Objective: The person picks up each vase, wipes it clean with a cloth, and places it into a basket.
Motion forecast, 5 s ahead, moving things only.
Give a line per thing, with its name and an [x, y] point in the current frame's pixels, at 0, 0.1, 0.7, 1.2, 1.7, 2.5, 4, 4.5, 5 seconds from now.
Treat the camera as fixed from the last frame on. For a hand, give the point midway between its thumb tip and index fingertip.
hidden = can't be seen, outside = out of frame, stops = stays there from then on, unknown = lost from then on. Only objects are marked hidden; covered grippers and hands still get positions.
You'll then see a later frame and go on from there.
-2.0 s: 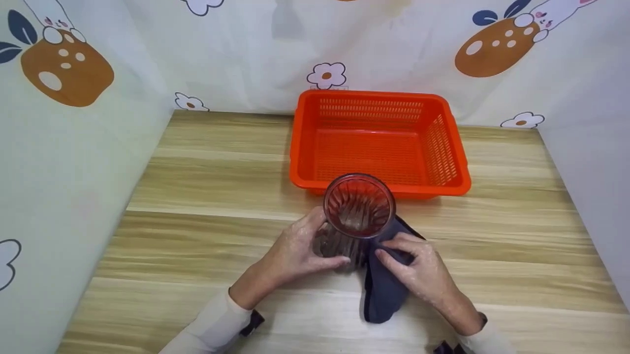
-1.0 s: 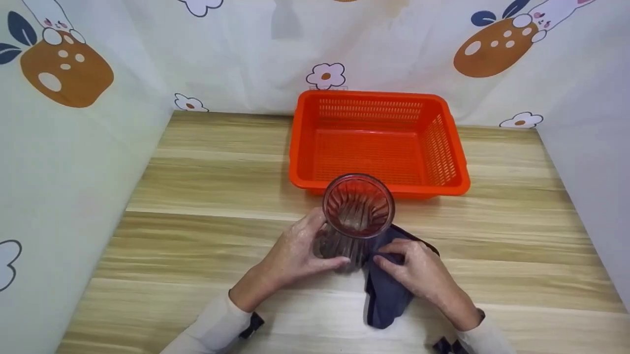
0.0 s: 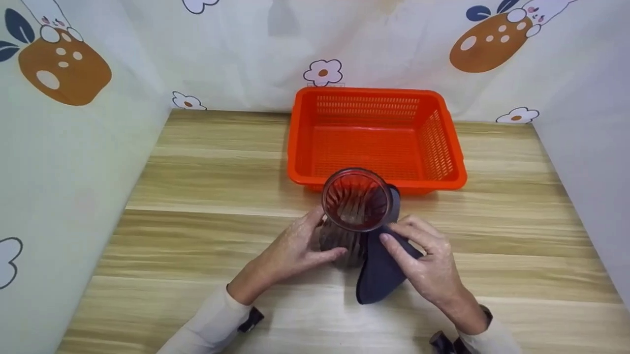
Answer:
dark gray cloth: [384, 253] [383, 253] [383, 255] [383, 261] [387, 267] [387, 269] [388, 257] [382, 251] [381, 250]
right hand: [379, 238] [376, 238] [372, 243] [372, 247] [370, 252] [370, 254] [391, 244] [377, 241] [374, 243]

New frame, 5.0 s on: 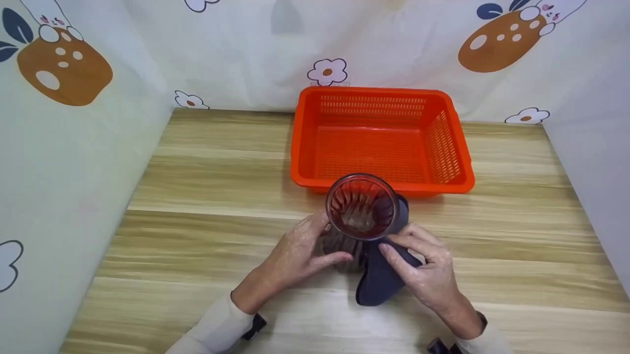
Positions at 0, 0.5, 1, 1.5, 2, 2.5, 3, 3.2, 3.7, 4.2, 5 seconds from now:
dark gray cloth: [386, 257] [386, 262] [386, 265] [387, 268] [389, 272] [389, 273] [390, 275] [391, 276] [393, 278] [393, 270] [397, 256]
right hand: [378, 249] [376, 253] [375, 258] [376, 258] [375, 261] [375, 262] [375, 262] [376, 261] [376, 263] [392, 259] [395, 243]

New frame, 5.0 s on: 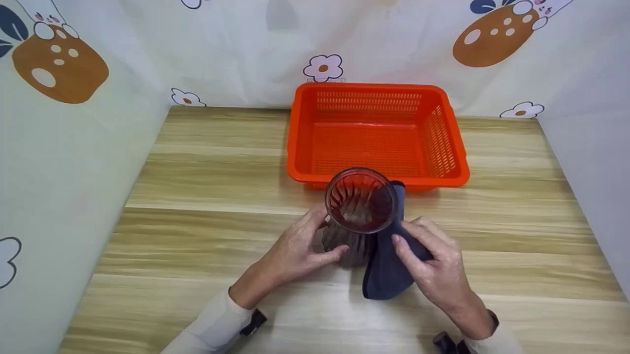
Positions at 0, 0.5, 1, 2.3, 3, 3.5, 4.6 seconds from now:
right hand: [391, 236] [383, 234] [382, 235] [381, 240] [379, 241] [378, 243] [378, 248]

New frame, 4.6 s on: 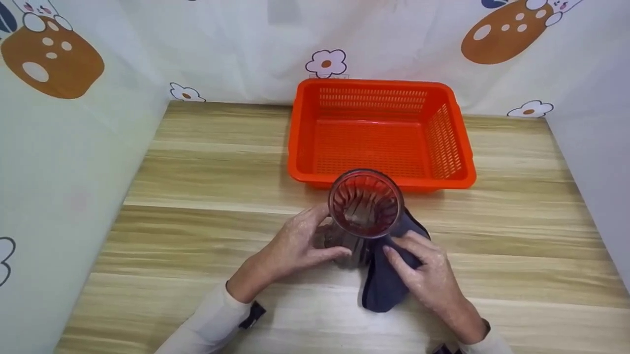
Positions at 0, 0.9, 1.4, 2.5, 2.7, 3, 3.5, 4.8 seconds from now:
dark gray cloth: [392, 264] [394, 268] [396, 272] [402, 251] [399, 248] [396, 247] [392, 247] [388, 257]
right hand: [381, 251] [380, 253] [379, 256] [402, 239] [399, 238] [393, 236] [384, 239] [380, 246]

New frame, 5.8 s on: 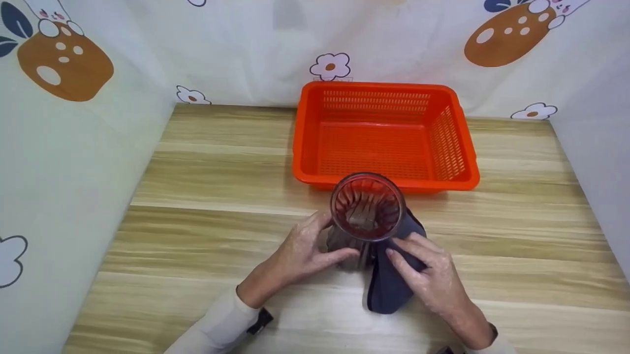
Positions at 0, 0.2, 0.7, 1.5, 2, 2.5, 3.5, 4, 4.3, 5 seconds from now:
dark gray cloth: [395, 265] [394, 265] [397, 269] [400, 276] [399, 266] [391, 258] [390, 258] [390, 262] [392, 266] [397, 273]

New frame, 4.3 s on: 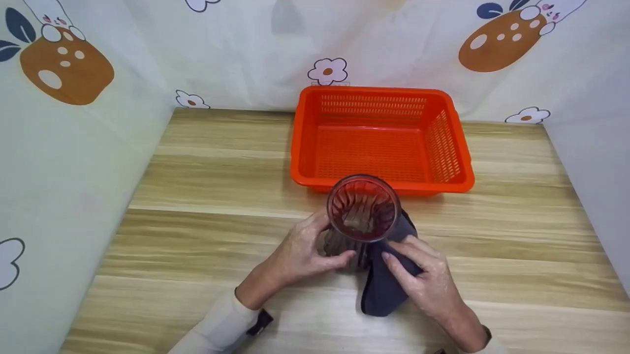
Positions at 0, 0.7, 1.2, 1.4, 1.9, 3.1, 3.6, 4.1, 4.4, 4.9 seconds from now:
dark gray cloth: [389, 267] [394, 275] [395, 278] [395, 278] [396, 280] [393, 262] [390, 257] [389, 257] [390, 259] [392, 264]
right hand: [378, 255] [378, 261] [376, 263] [376, 263] [377, 264] [393, 249] [388, 246] [386, 246] [385, 246] [383, 251]

